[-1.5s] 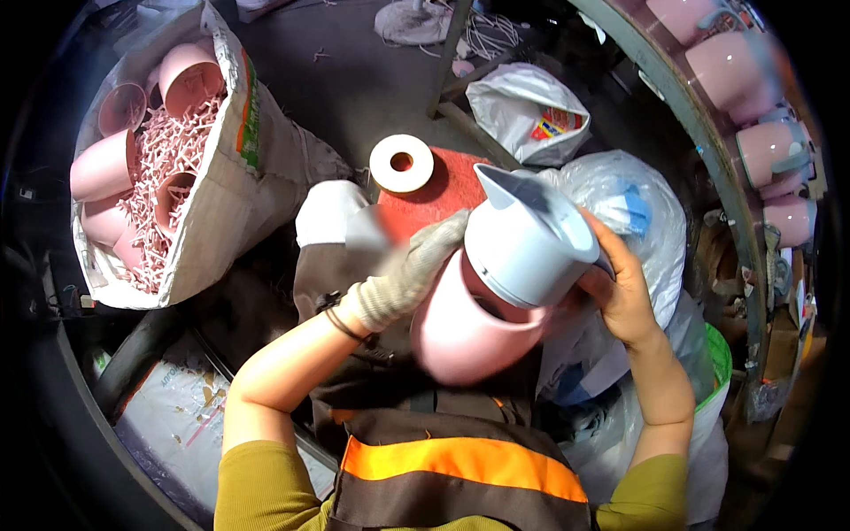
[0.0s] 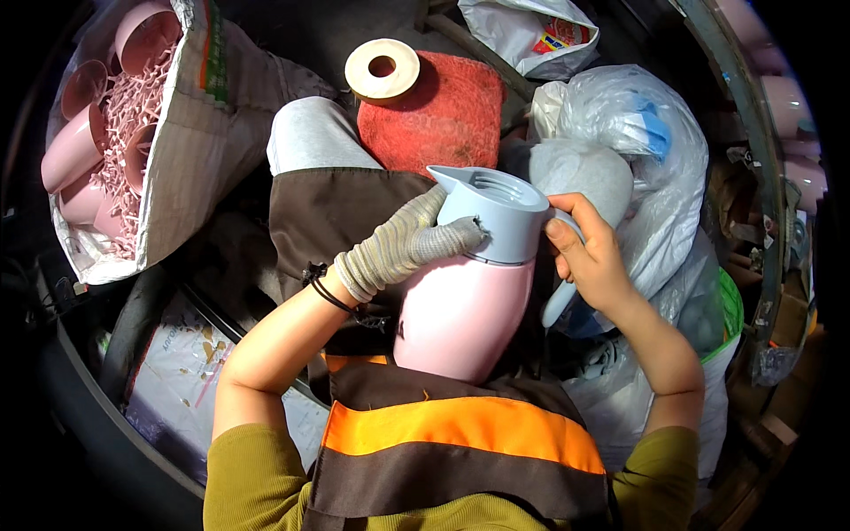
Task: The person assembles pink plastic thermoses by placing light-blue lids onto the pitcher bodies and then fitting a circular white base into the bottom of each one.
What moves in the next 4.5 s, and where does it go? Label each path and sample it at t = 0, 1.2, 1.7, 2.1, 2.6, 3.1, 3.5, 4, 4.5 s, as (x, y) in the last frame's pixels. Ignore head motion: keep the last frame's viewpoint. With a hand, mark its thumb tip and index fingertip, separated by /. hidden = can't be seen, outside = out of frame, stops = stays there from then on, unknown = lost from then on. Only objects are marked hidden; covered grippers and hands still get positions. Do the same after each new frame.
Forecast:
pink thermos body: (461, 316) (466, 324) (434, 142) (454, 144) (456, 158) (465, 170) (475, 174) (471, 166) (498, 323)
light-blue spouted top with handle: (491, 216) (552, 261) (505, 95) (516, 109) (501, 110) (548, 111) (522, 111) (489, 113) (546, 368)
white ring-shaped disc: (382, 69) (382, 69) (382, 69) (387, 69) outside (603, 114) (791, 169) outside (396, 123)
left hand: (479, 233)/(488, 194) (415, 251)/(462, 250) (416, 65)/(424, 80) (401, 89)/(395, 41) outside (567, 130)/(594, 39) (688, 126)/(754, 62) (484, 1)/outside (487, 253)/(529, 230)
right hand: (546, 227)/(544, 197) (560, 341)/(554, 181) (517, 166)/(510, 32) (546, 182)/(566, 29) (574, 133)/(553, 99) (553, 151)/(551, 118) (565, 141)/(572, 122) (570, 154)/(574, 130) (558, 274)/(564, 245)

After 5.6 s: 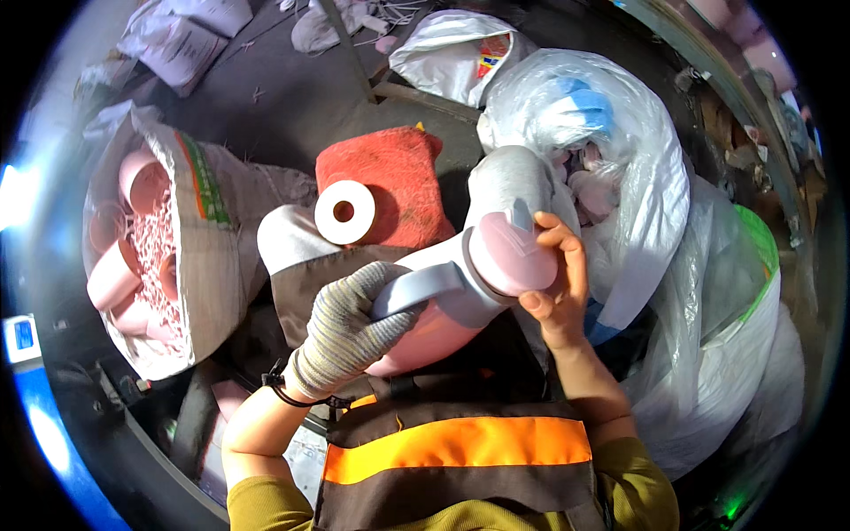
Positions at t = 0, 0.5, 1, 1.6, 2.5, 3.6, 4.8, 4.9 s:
pink thermos body: (418, 332) (382, 334) (363, 311) (345, 337) (582, 51) hidden hidden hidden
light-blue spouted top with handle: (458, 281) (431, 301) (427, 267) (400, 305) outside hidden hidden hidden
pink screw cap: (511, 252) (475, 292) (450, 234) (440, 293) hidden hidden hidden hidden
pink thermos body: (231, 398) (231, 398) (231, 398) (231, 398) (231, 398) (238, 404) (181, 446) (194, 441)
pink plastic sprue: hidden hidden hidden hidden hidden hidden (246, 403) (79, 293)
left hand: (414, 312)/(412, 285) (395, 314)/(402, 285) (432, 345)/(425, 318) (369, 300)/(373, 267) (559, 325)/(610, 225) (253, 423)/(262, 420) (158, 420)/(182, 429) (156, 411)/(175, 424)
right hand: (515, 298)/(544, 232) (455, 327)/(456, 250) (441, 267)/(444, 202) (468, 355)/(448, 268) (658, 94)/(641, 74) (510, 26)/(503, 20) (238, 412)/(226, 397) (102, 340)/(108, 298)

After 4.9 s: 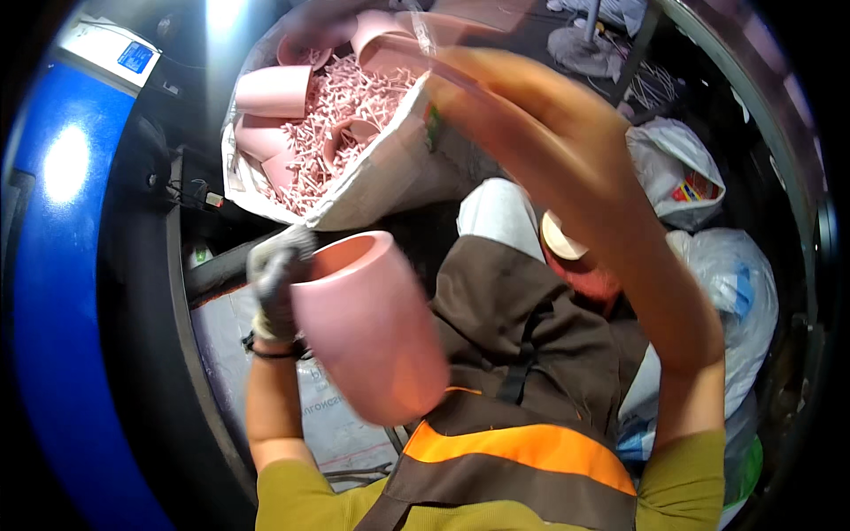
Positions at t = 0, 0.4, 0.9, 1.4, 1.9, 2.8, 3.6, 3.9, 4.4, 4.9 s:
white ring-shaped disc: (562, 236) (562, 236) (562, 236) (562, 236) (562, 236) (562, 236) (562, 236) (562, 236) (585, 229) (573, 211)
pink thermos body: (371, 329) (542, 349) (586, 389) (619, 401) (579, 377) (586, 363) (573, 382) (574, 386) (581, 380) (602, 356)
light-blue spouted top with handle: hidden hidden hidden (639, 466) (694, 339) (621, 304) (613, 321) (614, 321) (632, 330) (666, 317)
left hand: (289, 247)/(293, 275) (559, 245)/(546, 273) (617, 324)/(618, 329) (659, 338)/(656, 346) (601, 319)/(623, 314) (603, 266)/(619, 284) (608, 332)/(615, 314) (609, 338)/(619, 317) (599, 247)/(593, 201) (583, 235)/(574, 177)
right hand: (437, 139)/(430, 105) (714, 350)/(699, 349) (624, 456)/(633, 450) (637, 483)/(658, 467) (725, 370)/(724, 346) (658, 313)/(651, 292) (641, 338)/(645, 307) (628, 370)/(635, 302) (631, 385)/(637, 306) (664, 369)/(681, 283)

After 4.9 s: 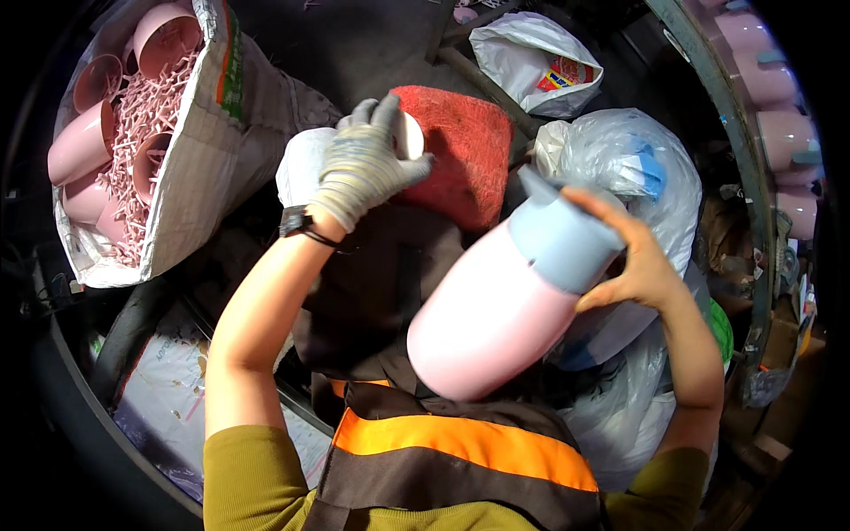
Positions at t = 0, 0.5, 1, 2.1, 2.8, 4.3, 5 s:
white ring-shaped disc: (402, 137) (360, 34) (528, 90) hidden (420, 149) stops
pink thermos body: (489, 319) (452, 160) (472, 180) (558, 309) (484, 246) (459, 281) (435, 280)
light-blue spouted top with handle: (564, 239) (508, 107) (538, 122) (542, 231) (489, 316) (526, 287) (521, 264)
pink screw cap: hidden hidden hidden hidden hidden (574, 287) (557, 259)
left hand: (424, 161)/(393, 97) (412, 66)/outside (537, 136)/(542, 31) (459, 142)/(466, 115) (459, 234)/(474, 210) (493, 335)/(495, 302) (480, 280)/(476, 242)
right hand: (582, 304)/(573, 191) (517, 176)/(532, 60) (550, 163)/(567, 116) (581, 284)/(602, 255) (567, 227)/(566, 217) (554, 326)/(558, 230) (549, 273)/(549, 202)

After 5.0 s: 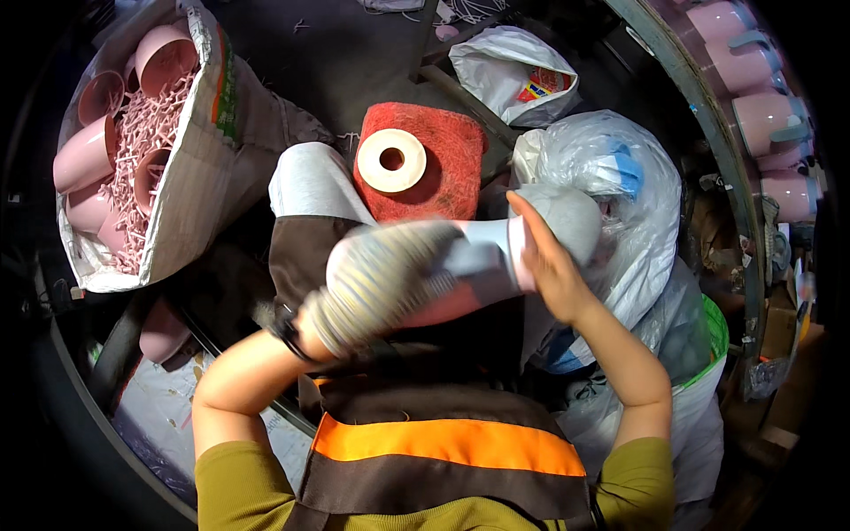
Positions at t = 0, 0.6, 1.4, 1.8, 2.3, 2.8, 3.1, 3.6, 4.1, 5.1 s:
pink thermos body: (405, 279) (396, 293) (751, 85) hidden hidden hidden hidden hidden hidden hidden
pink thermos body: (165, 332) (165, 332) (165, 332) (165, 332) (165, 339) (200, 297) (261, 320) (197, 344) (372, 312) (464, 329)
pink plastic sprue: hidden hidden hidden hidden hidden hidden (227, 250) (193, 106) hidden hidden
left hand: (448, 277)/(443, 241) (506, 348)/(487, 303) (554, 317)/(573, 276) (232, 261)/(229, 248) (172, 332)/(163, 328) (142, 334)/(134, 312) (186, 257)/(199, 277) (115, 299)/(143, 318) (318, 182)/(344, 184) (505, 235)/(514, 241)
right hand: (514, 267)/(513, 201) (508, 222)/(492, 215) unknown

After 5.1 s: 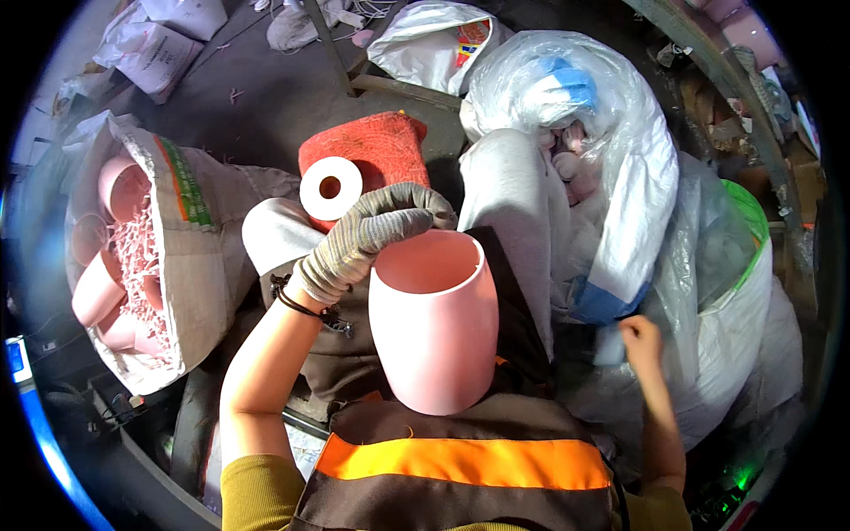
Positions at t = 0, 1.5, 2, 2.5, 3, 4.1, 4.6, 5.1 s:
white ring-shaped disc: (331, 187) (331, 187) (331, 187) (331, 187) (331, 187) (338, 181) (218, 181) (219, 154)
pink thermos body: (434, 323) (392, 307) (367, 308) (343, 312) (383, 326) (398, 317) (299, 176) (310, 180)
light-blue spouted top with handle: (611, 345) (427, 179) (392, 197) (386, 215) (394, 235) (438, 212) (336, 104) (328, 107)
left hand: (424, 217)/(445, 217) (372, 242)/(387, 223) (354, 235)/(378, 203) (331, 230)/(387, 200) (374, 238)/(406, 214) (371, 195)/(332, 152) (231, 173)/(202, 154) (245, 146)/(206, 120)
right hand: (626, 328)/(623, 324) (480, 167)/(460, 164) (426, 168)/(422, 165) (428, 186)/(427, 176) (434, 219)/(427, 195) (469, 273)/(441, 194) (374, 164)/(332, 89) (366, 160)/(324, 89)

